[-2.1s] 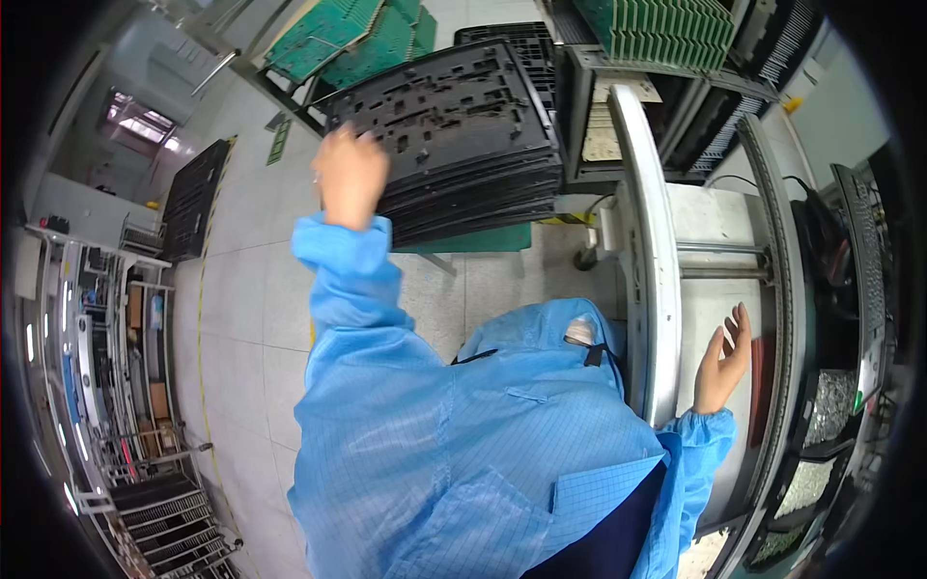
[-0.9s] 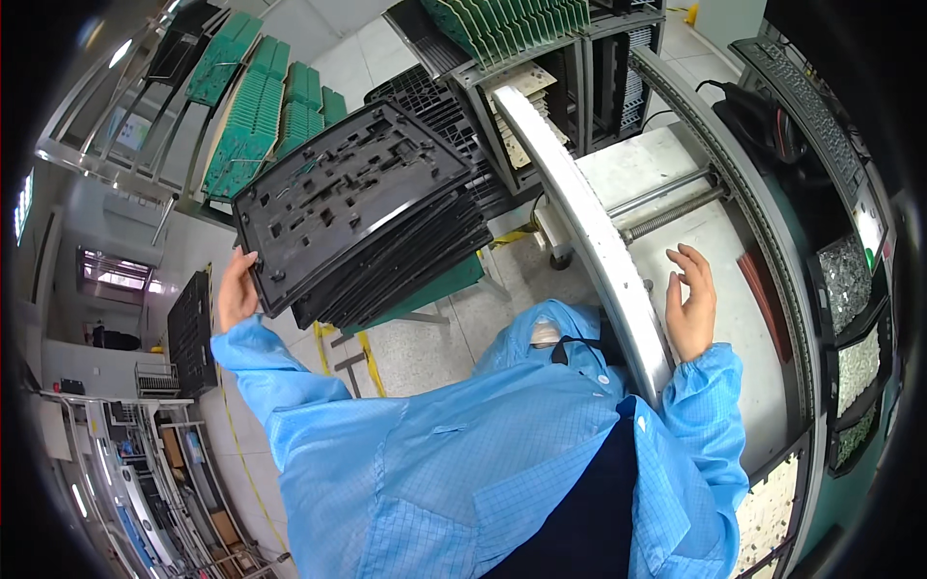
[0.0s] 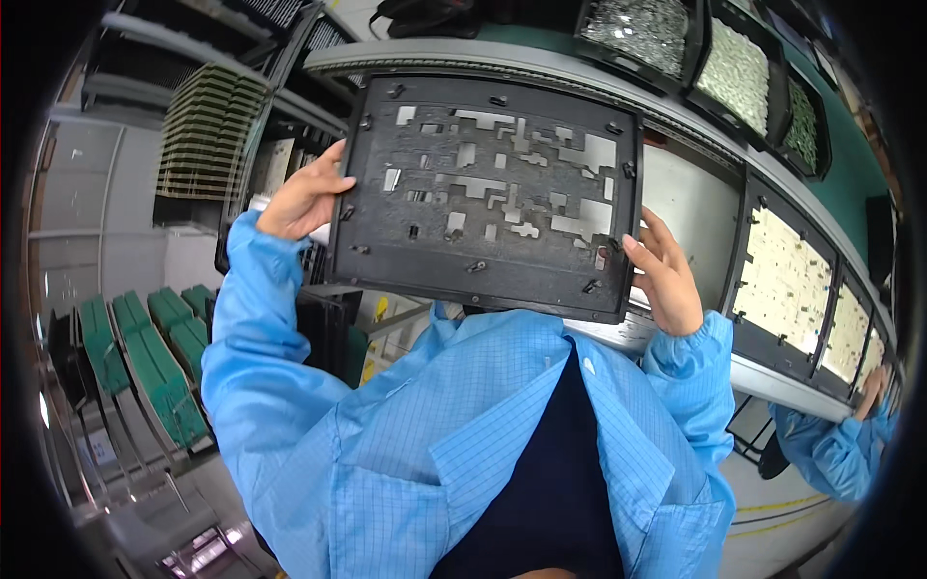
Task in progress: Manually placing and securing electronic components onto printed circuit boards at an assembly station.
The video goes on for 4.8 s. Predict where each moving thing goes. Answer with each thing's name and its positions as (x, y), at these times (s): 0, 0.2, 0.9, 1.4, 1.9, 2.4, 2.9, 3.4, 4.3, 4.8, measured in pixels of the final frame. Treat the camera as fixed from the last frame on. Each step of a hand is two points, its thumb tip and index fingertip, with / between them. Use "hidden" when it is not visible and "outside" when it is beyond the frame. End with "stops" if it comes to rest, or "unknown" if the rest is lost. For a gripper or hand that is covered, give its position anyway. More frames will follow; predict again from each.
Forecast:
black PCB carrier pallet: (492, 185) (518, 169) (527, 171) stops
cream printed circuit board: hidden hidden hidden (197, 192) (171, 199) (253, 106) (520, 124) (502, 102) (531, 163) (533, 167)
left hand: (351, 180)/(364, 141) (398, 127)/(416, 114) (336, 113)/(300, 95) (201, 179)/(183, 197) (166, 193)/(144, 199) (124, 141)/(130, 124) (395, 63)/(408, 45) (360, 71)/(372, 56) (430, 111)/(439, 87) (428, 115)/(437, 87)
right hand: (624, 242)/(630, 212) (641, 239)/(652, 211) (677, 231)/(666, 213) (702, 216)/(694, 199) (694, 217)/(690, 203) (692, 196)/(695, 164) (657, 158)/(662, 125) (644, 217)/(648, 199) (642, 167)/(656, 130) (671, 172)/(668, 141)

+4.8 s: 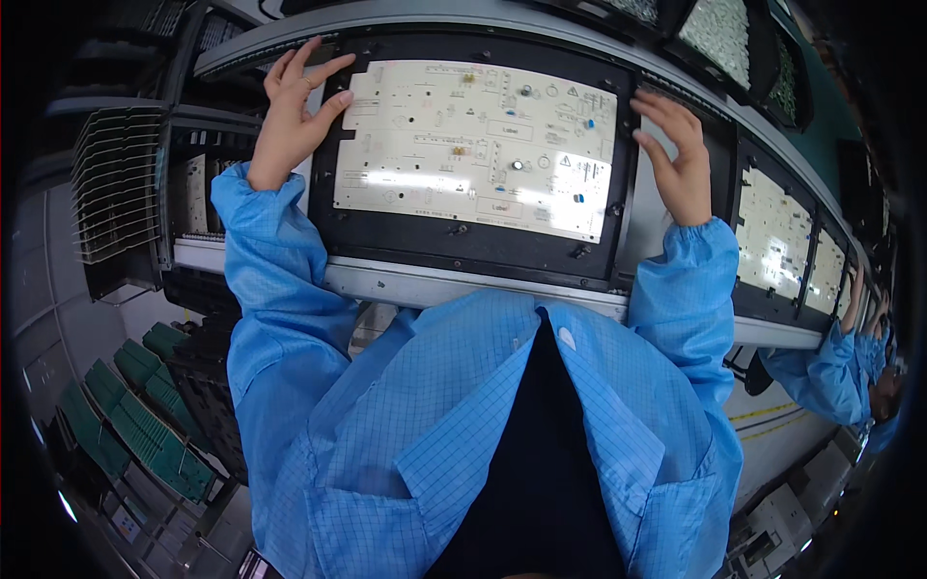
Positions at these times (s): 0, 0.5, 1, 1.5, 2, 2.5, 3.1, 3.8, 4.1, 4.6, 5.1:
left hand: (348, 99)/(354, 64) (381, 68)/(381, 37) (383, 77)/(386, 47) (370, 80)/(371, 68) (341, 160)/(353, 134) (355, 174)/(360, 168) (369, 211)/(342, 217) (362, 196)/(346, 177) (355, 194)/(342, 174) outside outside
right hand: (648, 132)/(644, 98) (626, 122)/(625, 109) (628, 100)/(637, 92) (513, 53)/(502, 36) (548, 74)/(533, 52) (462, 229)/(457, 210) (595, 265)/(601, 238) (628, 214)/(637, 203) (634, 211)/(629, 198) (631, 206)/(642, 165) (654, 206)/(653, 185)

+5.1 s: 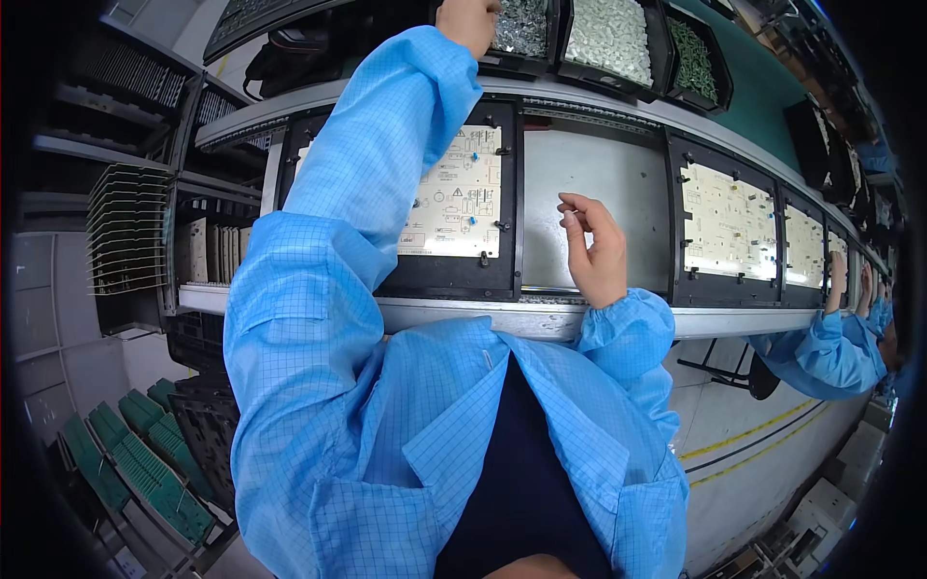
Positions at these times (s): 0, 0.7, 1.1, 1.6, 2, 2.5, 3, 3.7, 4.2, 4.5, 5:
left hand: (491, 18)/(500, 9) (459, 177)/(459, 165) (445, 175)/(444, 163) (441, 183)/(445, 179) (442, 183)/(447, 182) (455, 156)/(450, 157) (454, 130)/(452, 137) (454, 130)/(450, 134) (462, 130)/(450, 115) (412, 160)/(417, 136) (367, 163)/(367, 143)
right hand: (571, 217)/(566, 198) (542, 199)/(535, 184) (473, 191)/(475, 179) (508, 162)/(509, 166) (505, 164)/(507, 168) (522, 169)/(520, 171) (552, 146)/(548, 150) (555, 138)/(551, 143) (538, 157)/(540, 156) (534, 152)/(534, 148) (495, 134)/(503, 117)

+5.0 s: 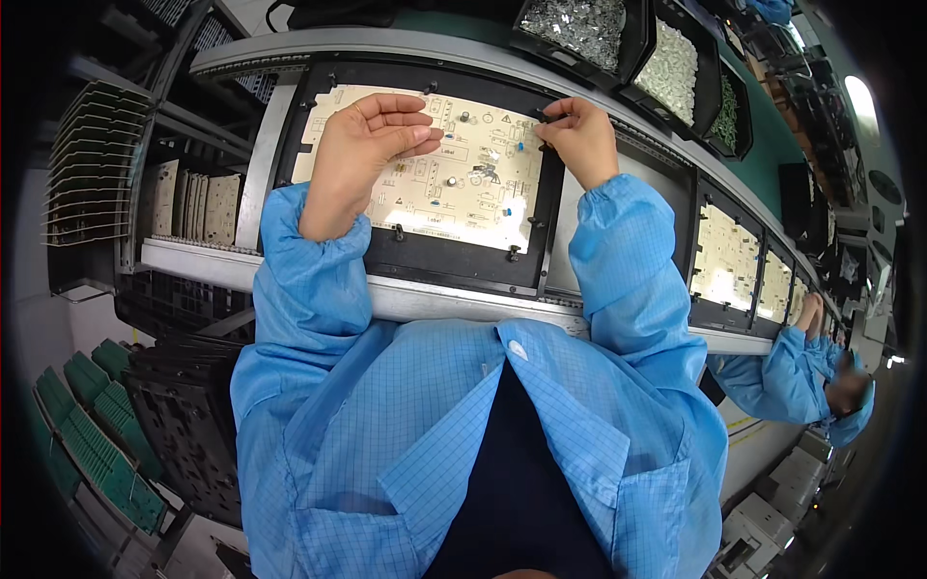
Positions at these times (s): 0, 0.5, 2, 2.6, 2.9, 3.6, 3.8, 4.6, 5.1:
left hand: (422, 128)/(422, 106) (434, 134)/(433, 112) (476, 119)/(476, 85) (501, 112)/(496, 74) (501, 112)/(491, 73) (512, 114)/(519, 86) (513, 123)/(522, 91) (497, 185)/(505, 178) (505, 176)/(507, 173)
right hand: (539, 129)/(549, 115) (540, 127)/(555, 114) (583, 173)/(582, 173) (614, 170)/(609, 170) (614, 171)/(609, 171) (597, 173)/(598, 173) (591, 174)/(593, 173) (571, 156)/(571, 152) (560, 141)/(577, 122)

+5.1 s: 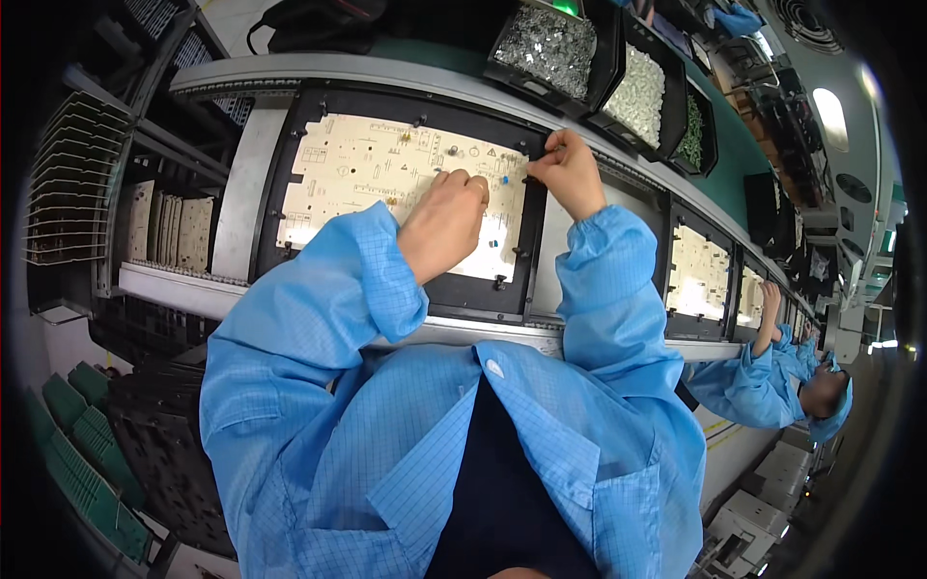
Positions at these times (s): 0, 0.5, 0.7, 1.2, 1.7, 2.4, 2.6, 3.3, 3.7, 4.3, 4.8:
left hand: (477, 205)/(479, 202) (479, 195)/(476, 195) (477, 185)/(476, 184) (458, 166)/(463, 160) (490, 207)/(491, 199) (491, 212)/(490, 204) (490, 211)/(490, 206) (493, 214)/(497, 213) (464, 201)/(470, 188) (474, 209)/(474, 204) (462, 182)/(463, 177)
right hand: (529, 168)/(546, 149) (528, 160)/(545, 142) (532, 158)/(547, 142) (496, 212)/(504, 206) (568, 199)/(573, 199) (586, 201)/(590, 201) (584, 200)/(588, 200) (577, 202)/(577, 193) (543, 212)/(540, 203) (524, 217)/(524, 196) (495, 209)/(497, 199)

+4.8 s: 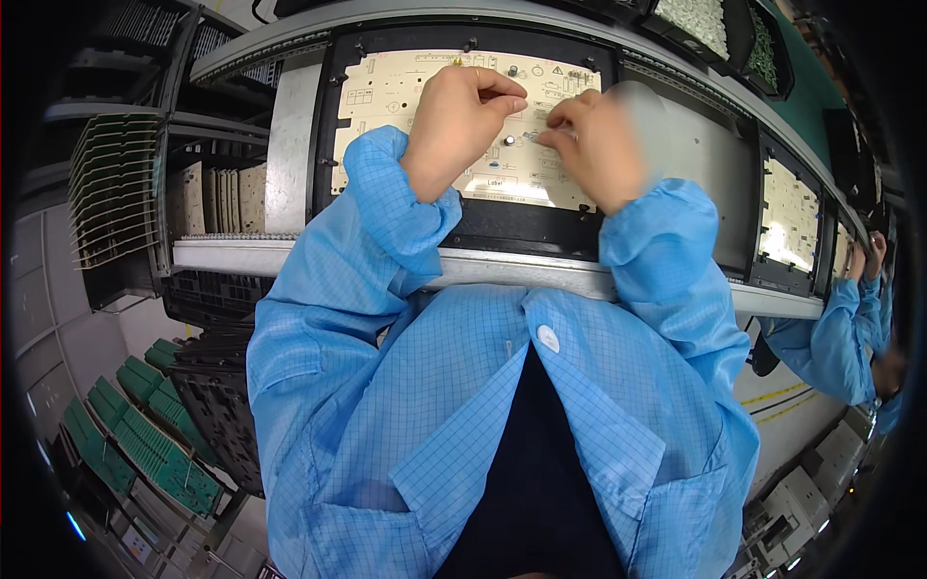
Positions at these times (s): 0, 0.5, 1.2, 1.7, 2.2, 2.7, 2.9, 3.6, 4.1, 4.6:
left hand: (515, 102)/(516, 98) (553, 135)/(557, 130) (563, 136)/(566, 126) (521, 136)/(534, 119) (527, 122)/(541, 113) outside outside (681, 47)/(689, 41) (692, 47)/(694, 40) (704, 21)/(705, 15)
right hand: (559, 130)/(560, 119) (633, 117)/(635, 115) (626, 124)/(626, 112) (600, 138)/(603, 128) (605, 141)/(606, 124) (601, 141)/(601, 128) (644, 117)/(646, 106) (735, 50)/(738, 45) (754, 39)/(752, 39) (758, 47)/(757, 45)

